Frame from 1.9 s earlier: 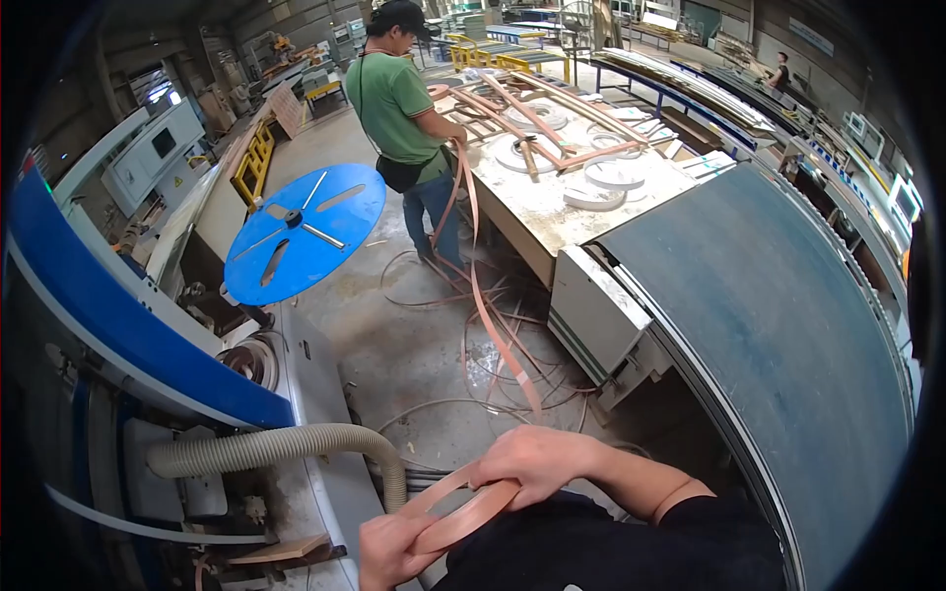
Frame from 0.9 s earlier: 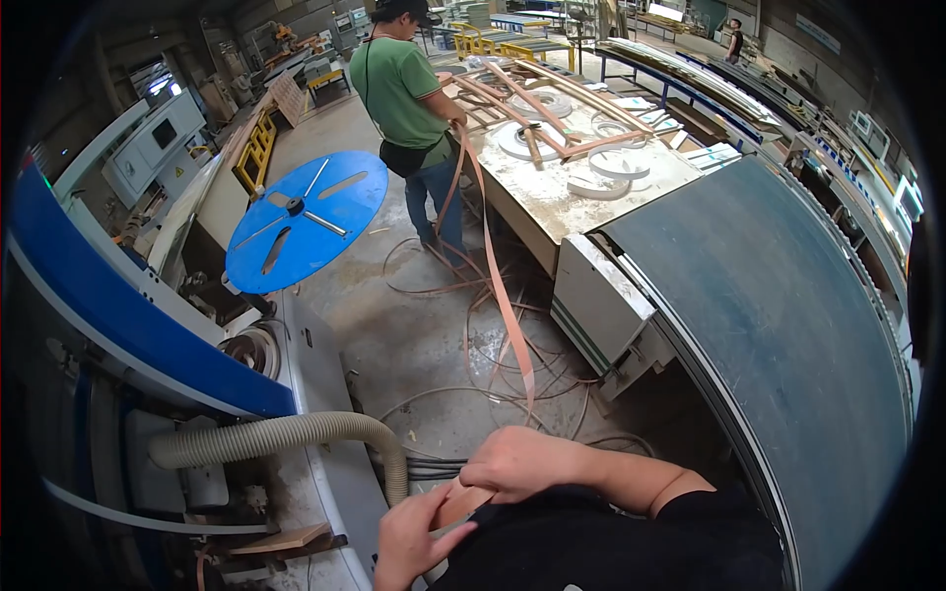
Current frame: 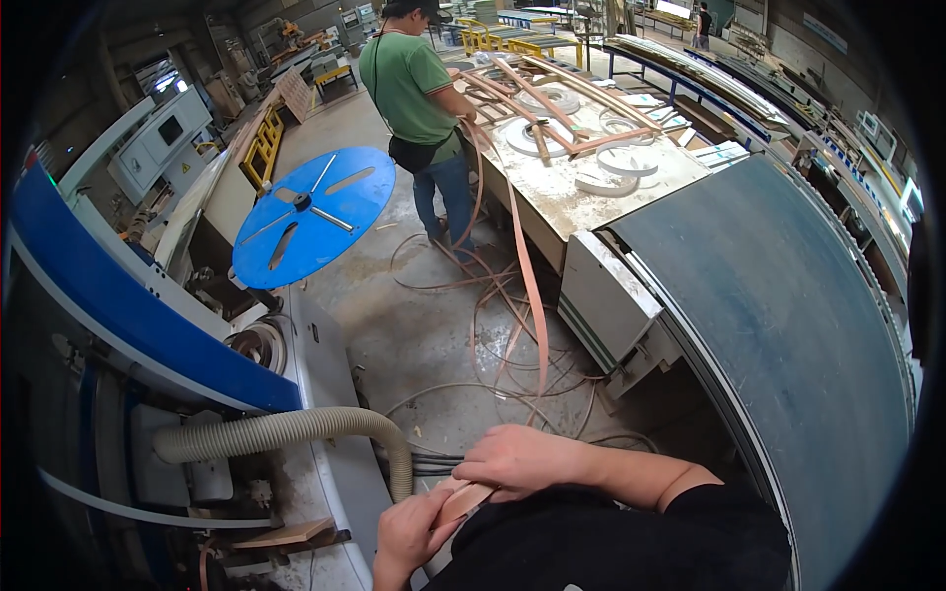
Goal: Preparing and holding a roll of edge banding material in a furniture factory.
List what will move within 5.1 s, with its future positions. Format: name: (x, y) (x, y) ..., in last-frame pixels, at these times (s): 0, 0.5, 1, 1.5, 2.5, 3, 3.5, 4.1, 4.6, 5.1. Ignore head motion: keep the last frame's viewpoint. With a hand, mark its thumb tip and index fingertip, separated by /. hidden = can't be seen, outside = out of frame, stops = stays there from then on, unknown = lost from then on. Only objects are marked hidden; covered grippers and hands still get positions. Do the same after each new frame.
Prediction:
coil of salmon edge banding: (461, 499) (451, 499) (457, 476) (456, 481) (444, 497) (439, 503) (425, 506) (412, 501) (428, 513) (447, 500)
left hand: (463, 519)/(451, 491) (450, 532)/(439, 500) (448, 512)/(433, 481) (475, 499)/(447, 453) (435, 526)/(420, 502) (431, 536)/(411, 513) (401, 544)/(385, 525) (390, 541)/(373, 523) (395, 557)/(378, 537) (444, 532)/(432, 499)
right hand: (491, 494)/(475, 479) (481, 489)/(483, 477) (495, 472)/(464, 424) (477, 474)/(466, 456) (485, 498)/(468, 477) (487, 491)/(478, 477) (478, 495)/(458, 459) (469, 479)/(462, 457) (484, 504)/(467, 480) (483, 502)/(486, 484)

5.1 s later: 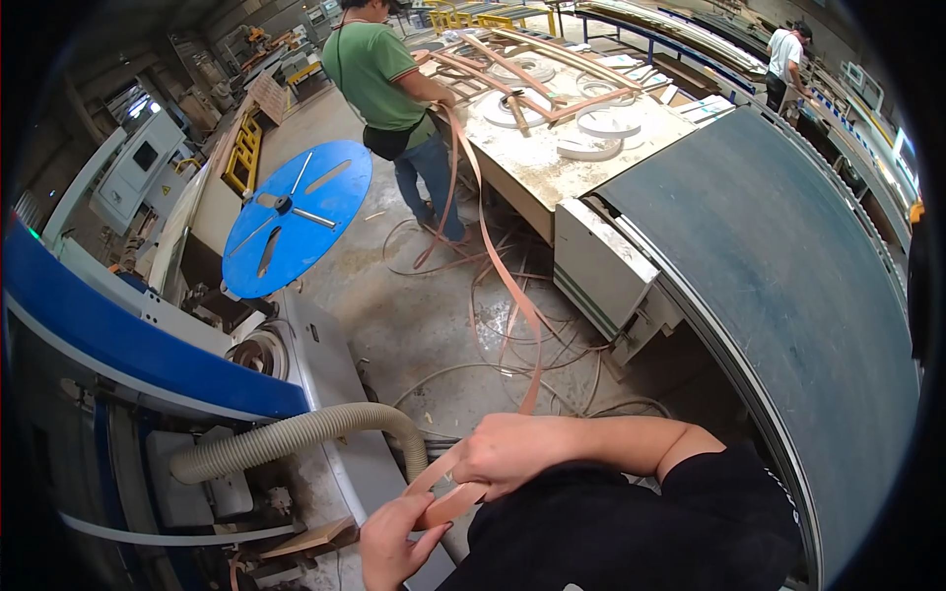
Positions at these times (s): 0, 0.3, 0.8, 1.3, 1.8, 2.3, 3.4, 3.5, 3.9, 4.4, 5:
coil of salmon edge banding: (446, 495) (449, 495) (451, 488) (459, 493) (479, 482) (498, 464) (501, 482) (501, 481) (502, 477) (512, 474) (516, 466)
left hand: (447, 528)/(431, 496) (440, 531)/(433, 505) (441, 516)/(434, 493) (447, 508)/(440, 489) (481, 505)/(456, 485) (496, 510)/(476, 496) (514, 499)/(479, 475) (508, 497)/(480, 481) (506, 506)/(469, 494) (511, 495)/(486, 497) (515, 489)/(492, 475)
right hand: (482, 494)/(484, 476) (488, 494)/(461, 486) (491, 491)/(477, 478) (484, 487)/(481, 472) (516, 462)/(506, 455) (541, 448)/(530, 434) (532, 464)/(518, 455) (534, 467)/(520, 458) (547, 447)/(532, 439) (543, 442)/(533, 431) (555, 447)/(525, 434)

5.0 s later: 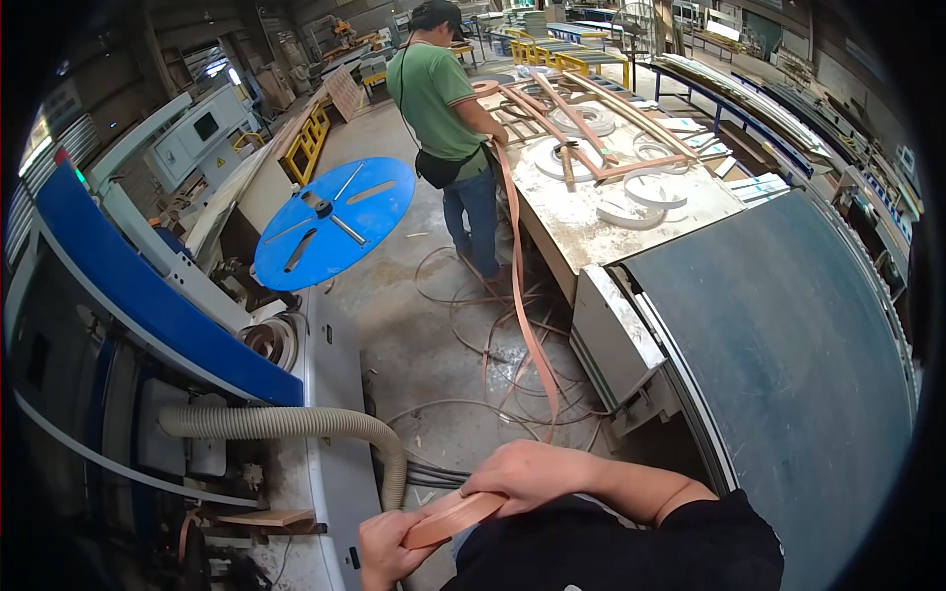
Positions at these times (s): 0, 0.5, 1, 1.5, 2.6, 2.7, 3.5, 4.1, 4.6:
left hand: (446, 536)/(427, 518) (430, 542)/(408, 528) (461, 524)/(441, 508) (447, 527)/(436, 500) (458, 526)/(432, 495) (466, 523)/(441, 490) (459, 526)/(439, 502) (441, 535)/(429, 508) (462, 528)/(450, 499)

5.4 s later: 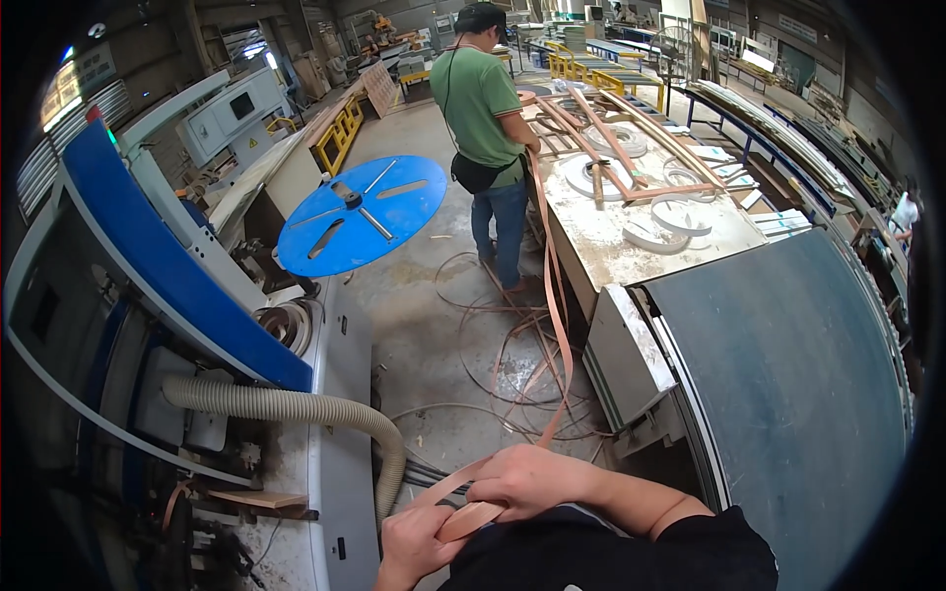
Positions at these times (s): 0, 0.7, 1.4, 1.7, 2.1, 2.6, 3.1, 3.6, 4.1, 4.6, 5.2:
left hand: (471, 526)/(453, 517) (458, 525)/(440, 519) (448, 537)/(428, 530) (433, 544)/(410, 525) (464, 536)/(443, 509) (436, 544)/(421, 517) (458, 531)/(442, 512) (446, 547)/(429, 526) (444, 553)/(425, 547) (458, 558)/(441, 542) (443, 528)/(432, 514)
right hand: (488, 510)/(490, 497) (487, 511)/(495, 498) (490, 516)/(487, 501) (496, 509)/(499, 495) (490, 510)/(490, 494) (502, 514)/(502, 493) (493, 518)/(489, 501) (496, 517)/(495, 503) (498, 515)/(509, 504) (497, 517)/(501, 506) (486, 502)/(477, 487)

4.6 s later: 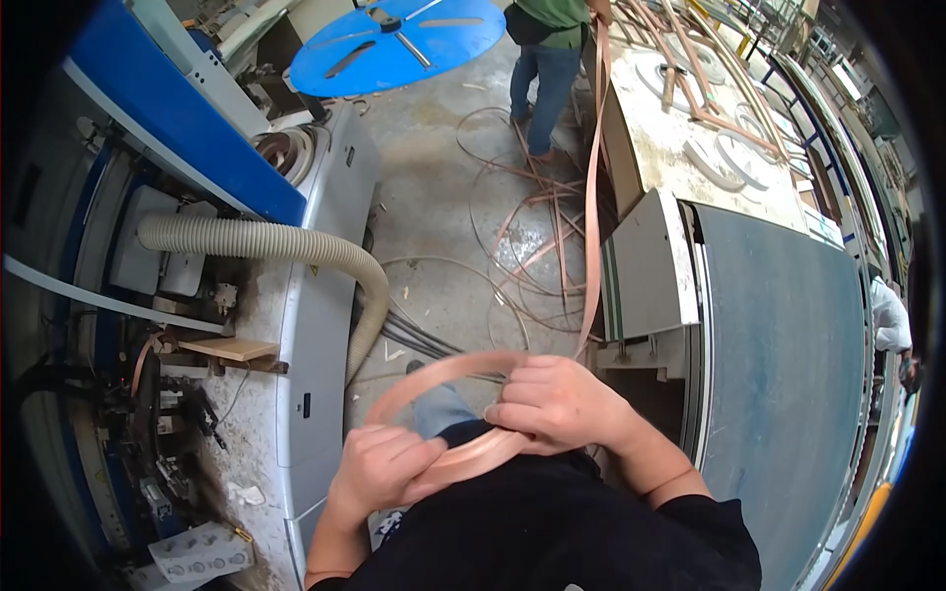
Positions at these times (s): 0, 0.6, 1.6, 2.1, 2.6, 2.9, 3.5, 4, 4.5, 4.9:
coil of salmon edge banding: (455, 417) (454, 402) (430, 406) (443, 403) (443, 404) (446, 407) (446, 391) (469, 389) (450, 408) (433, 402)
left hand: (447, 468)/(432, 447) (436, 427)/(427, 409) (390, 440)/(377, 432) (406, 450)/(387, 439) (395, 443)/(379, 430) (405, 450)/(385, 438) (433, 456)/(394, 458) (457, 446)/(449, 417) (426, 447)/(417, 433) (415, 448)/(408, 435)
right hand: (507, 429)/(517, 418) (498, 406)/(493, 386) (497, 405)/(493, 382) (500, 416)/(511, 402) (506, 418)/(518, 404) (502, 421)/(511, 409) (514, 417)/(529, 412) (503, 414)/(507, 405) (495, 422)/(493, 402) (490, 424)/(485, 403)

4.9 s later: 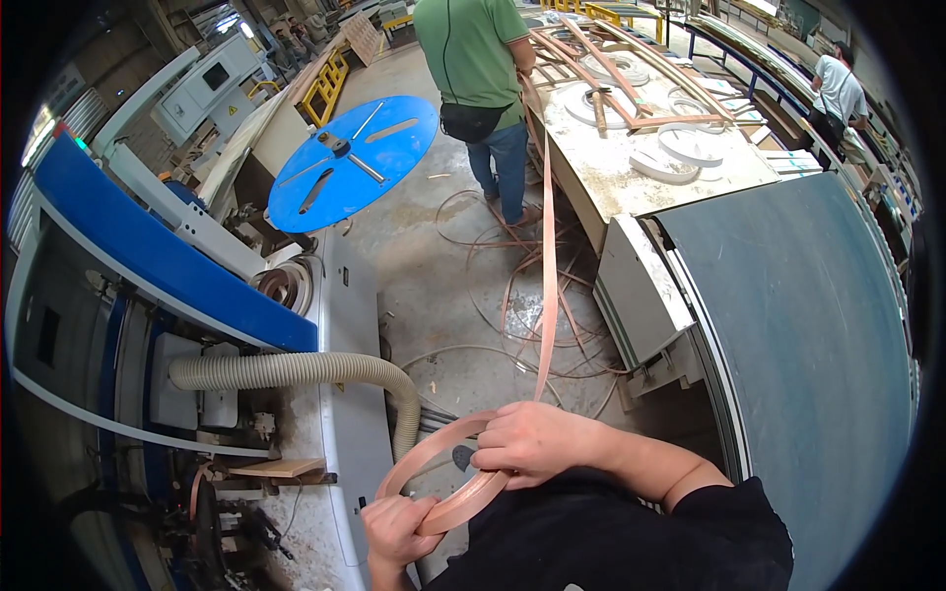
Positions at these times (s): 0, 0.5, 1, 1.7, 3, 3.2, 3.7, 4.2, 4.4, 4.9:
coil of salmon edge banding: (446, 473) (460, 476) (462, 457) (452, 463) (364, 487) (355, 500) (355, 499) (352, 514) (354, 500) (363, 502)
left hand: (444, 514)/(433, 504) (457, 504)/(436, 494) (449, 493)/(429, 482) (440, 491)/(421, 483) (350, 518)/(344, 508) (344, 514)/(331, 493) (344, 517)/(336, 501) (354, 525)/(347, 509) (341, 526)/(333, 514) (353, 527)/(355, 507)
right hand: (499, 480)/(486, 463) (500, 464)/(477, 427) (523, 459)/(512, 401) (653, 390)/(666, 363) (397, 501)/(388, 490) (389, 508)/(380, 496) (375, 514)/(367, 501) (364, 526)/(356, 513) (377, 529)/(371, 517) (375, 525)/(371, 510)

